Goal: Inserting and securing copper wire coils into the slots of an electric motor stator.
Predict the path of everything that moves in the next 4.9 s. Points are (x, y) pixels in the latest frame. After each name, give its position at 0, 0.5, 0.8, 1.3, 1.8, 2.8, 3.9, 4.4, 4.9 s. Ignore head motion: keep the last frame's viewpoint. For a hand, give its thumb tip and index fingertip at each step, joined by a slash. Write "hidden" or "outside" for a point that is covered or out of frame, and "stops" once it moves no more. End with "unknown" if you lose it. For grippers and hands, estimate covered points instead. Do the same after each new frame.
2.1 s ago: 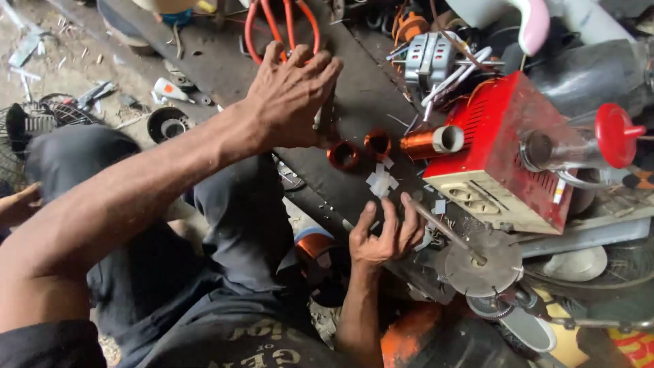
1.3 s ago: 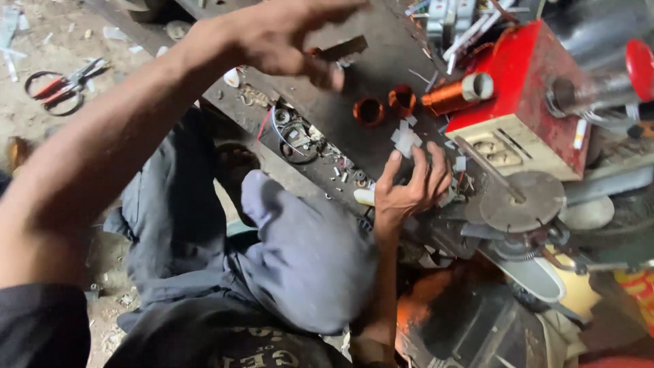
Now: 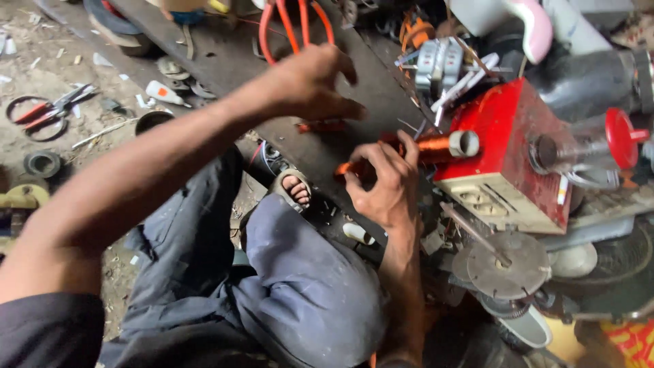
copper wire coil: (349, 171) (358, 180) (352, 177) (344, 179) (334, 169) (336, 182) (343, 169) (345, 162) (344, 163)
left hand: (353, 116)/(346, 82) (346, 119)/(353, 78) (336, 189)/(362, 143) (338, 190)/(338, 182) (330, 176)/(330, 171) (337, 172)/(333, 187) (340, 169)/(336, 181) (338, 167)/(342, 167) (335, 171)/(341, 171)
right hand: (355, 168)/(357, 161) (359, 183)/(367, 170) (353, 182)/(362, 169) (350, 188)/(359, 166) (373, 167)/(383, 139) (345, 171)/(342, 174) (340, 176)/(340, 166) (344, 178)/(345, 179) (340, 176)/(344, 173)

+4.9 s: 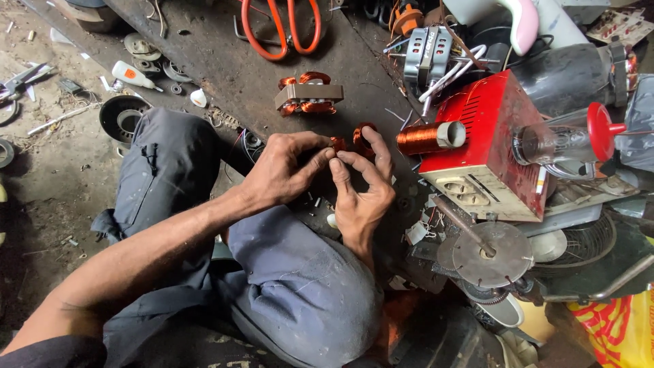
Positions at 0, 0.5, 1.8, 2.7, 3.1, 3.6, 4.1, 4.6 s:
copper wire coil: (336, 145) (336, 148) (333, 155) (332, 161) (330, 157) (325, 159) (327, 160) (322, 151)
left hand: (327, 154)/(333, 153) (326, 152)/(331, 157) (329, 158)/(331, 162) (328, 160)/(327, 172) (325, 156)/(320, 169) (294, 155)/(304, 134) (325, 158)/(318, 171) (314, 144)/(311, 162)
right hand: (332, 159)/(336, 155) (347, 158)/(348, 152) (334, 159)/(334, 148) (398, 114)/(392, 104) (332, 158)/(333, 140) (347, 151)/(339, 137) (334, 146)/(331, 138) (324, 170)/(328, 157)

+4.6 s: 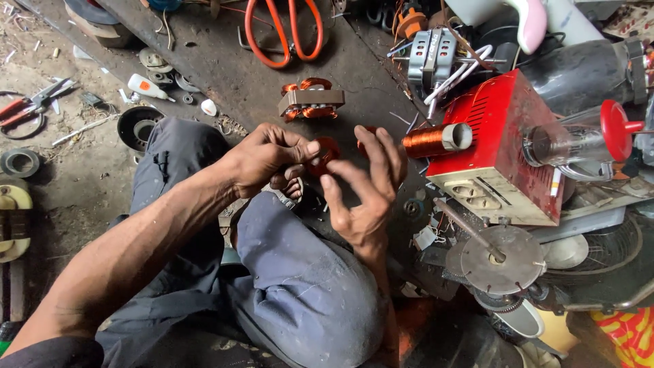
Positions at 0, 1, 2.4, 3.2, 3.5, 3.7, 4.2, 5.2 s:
copper wire coil: (322, 156) (317, 166) (323, 158) (334, 154) (327, 143) (322, 138) (323, 134) (319, 132)
left hand: (314, 150)/(311, 168) (315, 155)/(304, 173) (284, 167)/(297, 162) (281, 159)/(294, 144) (285, 167)/(306, 144) (289, 161)/(307, 143) (282, 143)/(295, 129) (300, 121)/(304, 103)
right hand: (323, 176)/(327, 162) (313, 164)/(319, 169) (330, 170)/(333, 170) (328, 168)/(339, 166) (320, 157)/(327, 157) (314, 153)/(321, 156) (317, 148)/(324, 156) (313, 152)/(318, 147)

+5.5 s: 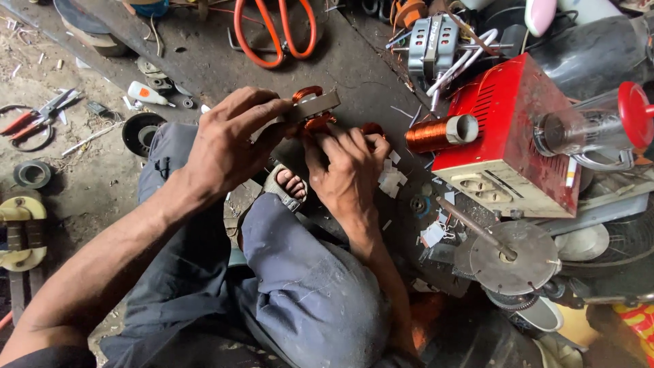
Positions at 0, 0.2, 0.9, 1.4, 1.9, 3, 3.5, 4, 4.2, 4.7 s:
left hand: (286, 128)/(290, 105) (282, 119)/(286, 86) (285, 96)/(307, 98) (253, 115)/(307, 126) (270, 106)/(302, 112) (272, 102)/(306, 108) (275, 106)/(296, 98) (247, 111)/(290, 105) (272, 139)/(285, 110) (261, 103)/(295, 107)

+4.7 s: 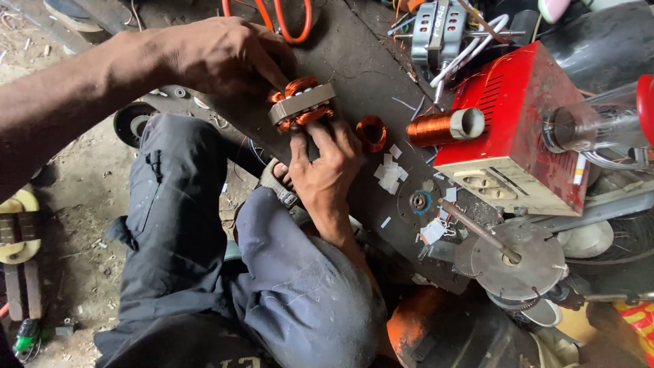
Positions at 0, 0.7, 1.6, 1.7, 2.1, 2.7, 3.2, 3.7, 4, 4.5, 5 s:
small white insulation paper piece: hidden hidden hidden hidden hidden hidden hidden hidden hidden (366, 186) (335, 208)
left hand: (254, 91)/(289, 96) (254, 88)/(283, 91) (245, 107)/(275, 99) (249, 116)/(275, 103) (261, 119)/(279, 104) (258, 119)/(282, 103) (258, 93)/(283, 89) (271, 121)/(281, 104) (238, 110)/(271, 81) (206, 171)/(202, 166) (323, 216)/(324, 207)
right hand: (298, 137)/(303, 118) (299, 136)/(305, 121) (302, 138)/(306, 120) (301, 139)/(305, 126) (299, 140)/(308, 124) (295, 141)/(299, 127) (297, 137)/(298, 132) (294, 136)/(302, 138) (343, 177)/(344, 166) (351, 203)/(363, 194) (339, 214)/(341, 211)

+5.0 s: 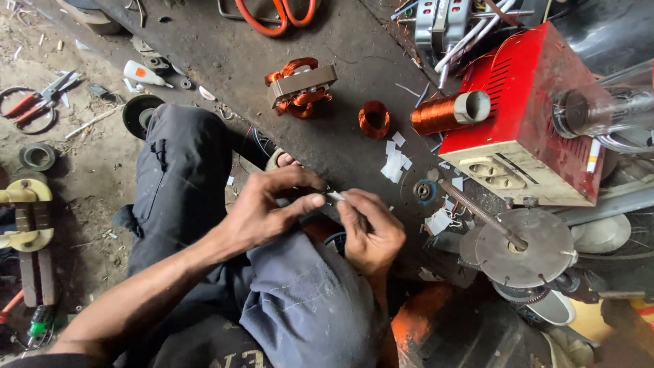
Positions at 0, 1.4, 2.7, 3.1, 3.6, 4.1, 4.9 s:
small white insulation paper piece: (335, 195) (318, 187) (300, 117) (296, 116) (294, 117) (291, 115) (290, 111)
left hand: (321, 201)/(322, 193) (324, 197)/(323, 182) (275, 103)/(292, 88) (278, 108)/(292, 96) stops
right hand: (339, 201)/(341, 198) (316, 188)/(318, 189) (301, 130)/(306, 126) (301, 131)/(300, 118) (297, 127)/(299, 122) (293, 126)/(297, 118) (297, 125)/(293, 114)

